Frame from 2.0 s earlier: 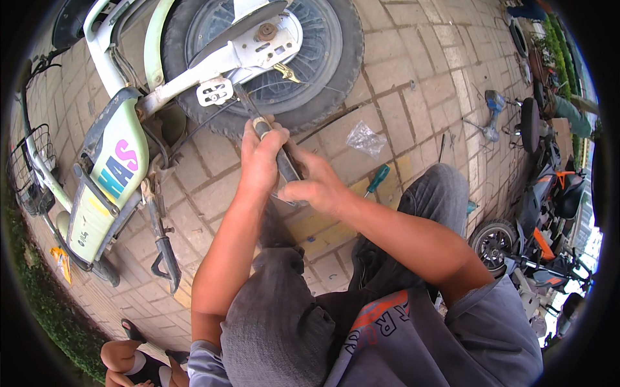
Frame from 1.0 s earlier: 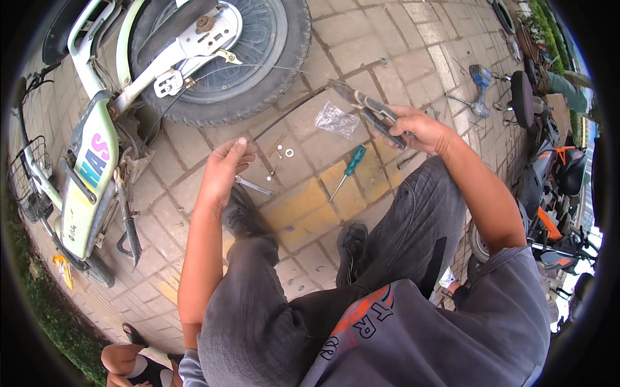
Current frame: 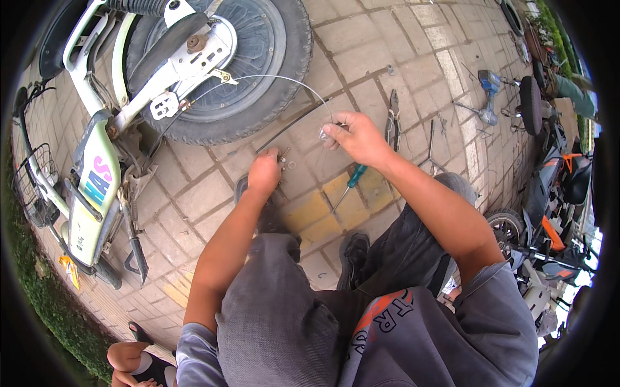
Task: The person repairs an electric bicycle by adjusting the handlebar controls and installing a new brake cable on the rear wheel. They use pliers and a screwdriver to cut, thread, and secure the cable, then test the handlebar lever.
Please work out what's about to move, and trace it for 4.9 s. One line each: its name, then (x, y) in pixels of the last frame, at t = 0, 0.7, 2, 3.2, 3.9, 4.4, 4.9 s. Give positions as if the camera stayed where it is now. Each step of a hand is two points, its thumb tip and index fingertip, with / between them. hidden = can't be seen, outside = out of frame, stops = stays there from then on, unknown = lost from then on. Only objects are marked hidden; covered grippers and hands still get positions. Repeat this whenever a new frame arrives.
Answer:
steel brake cable: (286, 78) (310, 60) (294, 90) (270, 77) stops
long coil spring: hidden (288, 169) (217, 90) (213, 86) stops
small silver spanner: hidden hidden hidden hidden (266, 188) (273, 187) (294, 183)
left hand: (281, 164)/(277, 156) (291, 177)/(289, 167) (230, 87)/(228, 86) (208, 150)/(212, 150) (253, 193)/(246, 184) (257, 189)/(252, 179) (289, 157)/(287, 154)
right hand: (325, 128)/(325, 131) (325, 104)/(320, 104) (342, 112)/(338, 118) (304, 179)/(301, 175) (307, 172)/(305, 168) (302, 203)/(302, 201) (325, 139)/(331, 138)

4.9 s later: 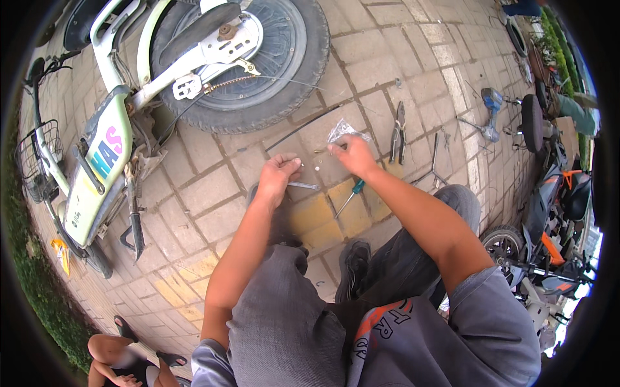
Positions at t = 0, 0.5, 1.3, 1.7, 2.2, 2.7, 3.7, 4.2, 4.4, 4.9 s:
steel brake cable: (286, 79) (302, 97) (281, 111) (282, 110) (285, 111) (277, 104) (285, 113) (282, 113) (274, 110) (286, 117)
left hand: (297, 159)/(295, 157) (249, 87)/(254, 85) (253, 86)/(256, 84) (253, 86)/(258, 81) (255, 86)/(262, 73) (252, 85)/(259, 79) (250, 89)/(258, 77) (248, 87)/(259, 72) (251, 91)/(260, 76) (277, 102)/(284, 94)
right hand: (333, 144)/(339, 145) (380, 90)/(374, 90) (257, 71)/(269, 67) (265, 67)/(273, 55) (303, 67)/(310, 61) (253, 77)/(268, 65) (274, 76)/(287, 59) (264, 73)/(259, 68) (262, 81)/(252, 74) (310, 78)/(315, 77)

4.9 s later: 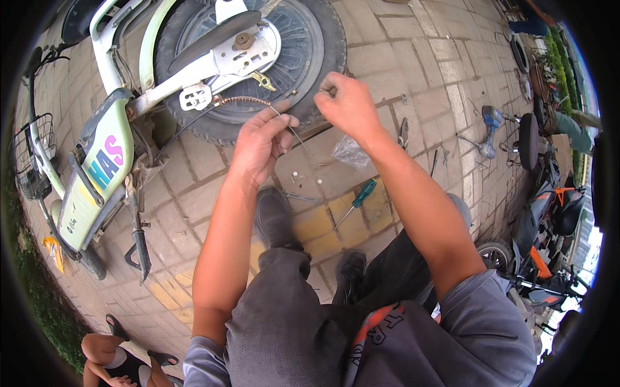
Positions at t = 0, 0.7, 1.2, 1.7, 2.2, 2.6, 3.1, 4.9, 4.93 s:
steel brake cable: (294, 132) (344, 140) (342, 147) (338, 147) (335, 150) (333, 153) (334, 142) (339, 100) (339, 100)
long coil spring: (246, 99) (270, 93) (270, 93) (270, 93) (270, 93) (270, 93) (270, 93) (224, 99) (225, 99)
small brass cable clamp bolt: hidden (428, 171) (436, 177) (432, 177) (428, 175) (430, 176) (411, 186) (397, 171) (397, 171)
left hand: (287, 117)/(293, 109) (401, 175)/(403, 169) (400, 166)/(396, 158) (399, 161)/(393, 157) (397, 163)/(391, 157) (393, 169)/(388, 162) (402, 182)/(399, 178) (245, 82)/(261, 77) (245, 83)/(260, 77)
right hand: (321, 94)/(326, 92) (437, 168)/(427, 164) (446, 178)/(440, 171) (439, 181)/(433, 173) (431, 185)/(429, 171) (429, 186)/(433, 174) (411, 195)/(415, 183) (405, 179)/(401, 172) (405, 180)/(400, 173)

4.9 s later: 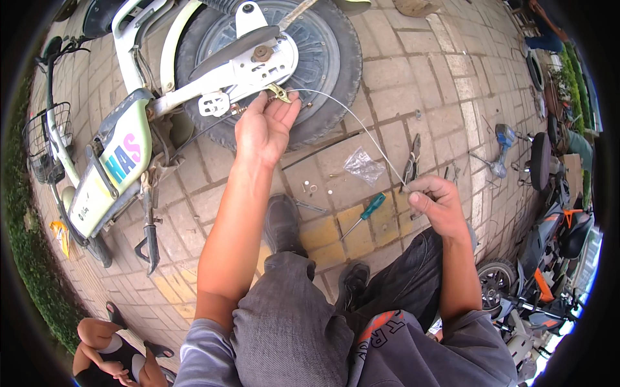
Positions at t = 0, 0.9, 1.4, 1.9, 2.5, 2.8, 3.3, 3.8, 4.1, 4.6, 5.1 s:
steel brake cable: (353, 114) (362, 111) (359, 106) (350, 121) (334, 85) (330, 81) (328, 80) (326, 85) stops
long coil spring: (242, 108) (248, 106) (248, 108) (248, 106) (250, 104) (239, 108) (237, 108) (255, 103) stops
small brass cable clamp bolt: (404, 188) (411, 170) hidden hidden (311, 104) hidden hidden hidden hidden hidden (261, 124)
left hand: (262, 93)/(278, 88) (268, 94)/(276, 92) (266, 94)/(274, 92) (260, 97)/(267, 92) (275, 90)/(288, 88) (271, 90)/(287, 90) (271, 89)/(288, 91) (264, 95)/(284, 93) (247, 136)/(237, 126) (255, 135)/(251, 127) (262, 137)/(260, 126)
right hand: (411, 197)/(407, 190) (417, 173)/(416, 170) (417, 176)/(414, 173) (417, 172)/(415, 172) (323, 112)/(330, 106) (318, 112)/(323, 106) (319, 113)/(325, 103) (312, 122)/(315, 113) (277, 132)/(279, 123) (264, 130)/(267, 126) (267, 129)/(267, 128)

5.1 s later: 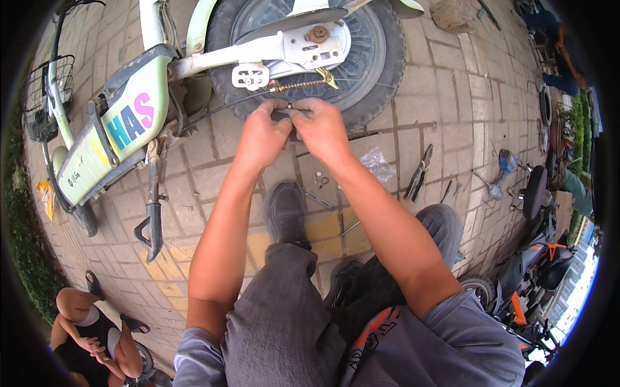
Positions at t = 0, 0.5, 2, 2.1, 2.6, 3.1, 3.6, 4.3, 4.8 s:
steel brake cable: (366, 81) (366, 81) (391, 82) (391, 78) (381, 77) (383, 79) (377, 78) (374, 77) (365, 85)
small brass cable clamp bolt: (290, 106) (336, 92) hidden hidden hidden hidden hidden hidden hidden
Y-shaped socket wrench: (447, 193) (447, 193) (447, 193) (447, 193) (447, 193) (447, 193) (447, 193) (453, 218) (564, 205)
left hand: (290, 121)/(287, 109) (301, 113)/(303, 102) (310, 77)/(326, 78) (307, 76)/(325, 78) (299, 74)/(318, 75) (297, 74)/(317, 74) (319, 77)/(324, 76) (322, 77)/(333, 74) (313, 97)/(329, 79)
right hand: (295, 113)/(294, 112) (332, 100)/(333, 102) (322, 84)/(335, 78) (320, 82)/(337, 77) (314, 79)/(328, 71) (315, 92)/(328, 87) (456, 175)/(456, 178) (445, 219)/(448, 213) (454, 154)/(440, 140)

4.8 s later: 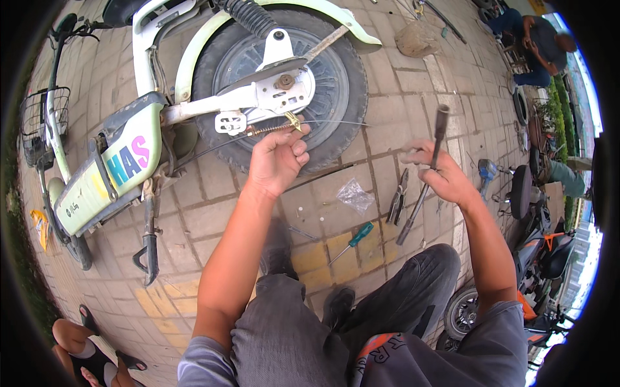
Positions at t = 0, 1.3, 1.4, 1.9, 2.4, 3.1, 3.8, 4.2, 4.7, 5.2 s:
pliers with dark handles: (399, 196) (399, 196) (399, 196) (399, 196) (403, 197) (289, 190) (264, 174) (260, 171) (258, 166) (256, 164)
Y-shaped socket wrench: (431, 172) (359, 131) (387, 165) (410, 206) (380, 239) stops
left hand: (287, 137)/(301, 119) (287, 144)/(307, 123) (279, 140)/(297, 126) (236, 127)/(248, 125) (241, 149)/(259, 146) (300, 184)/(295, 185) (278, 158)/(282, 170) (273, 155)/(278, 166) (270, 151)/(275, 160) (274, 168)/(274, 167)
right hand: (423, 172)/(409, 162) (380, 153)/(382, 140) (389, 165)/(394, 161) (390, 202)/(399, 204) (393, 196)/(400, 204) (299, 219)/(304, 212) (273, 228)/(270, 223) (267, 223)/(265, 222) (255, 208)/(249, 204) (247, 217)/(242, 209)

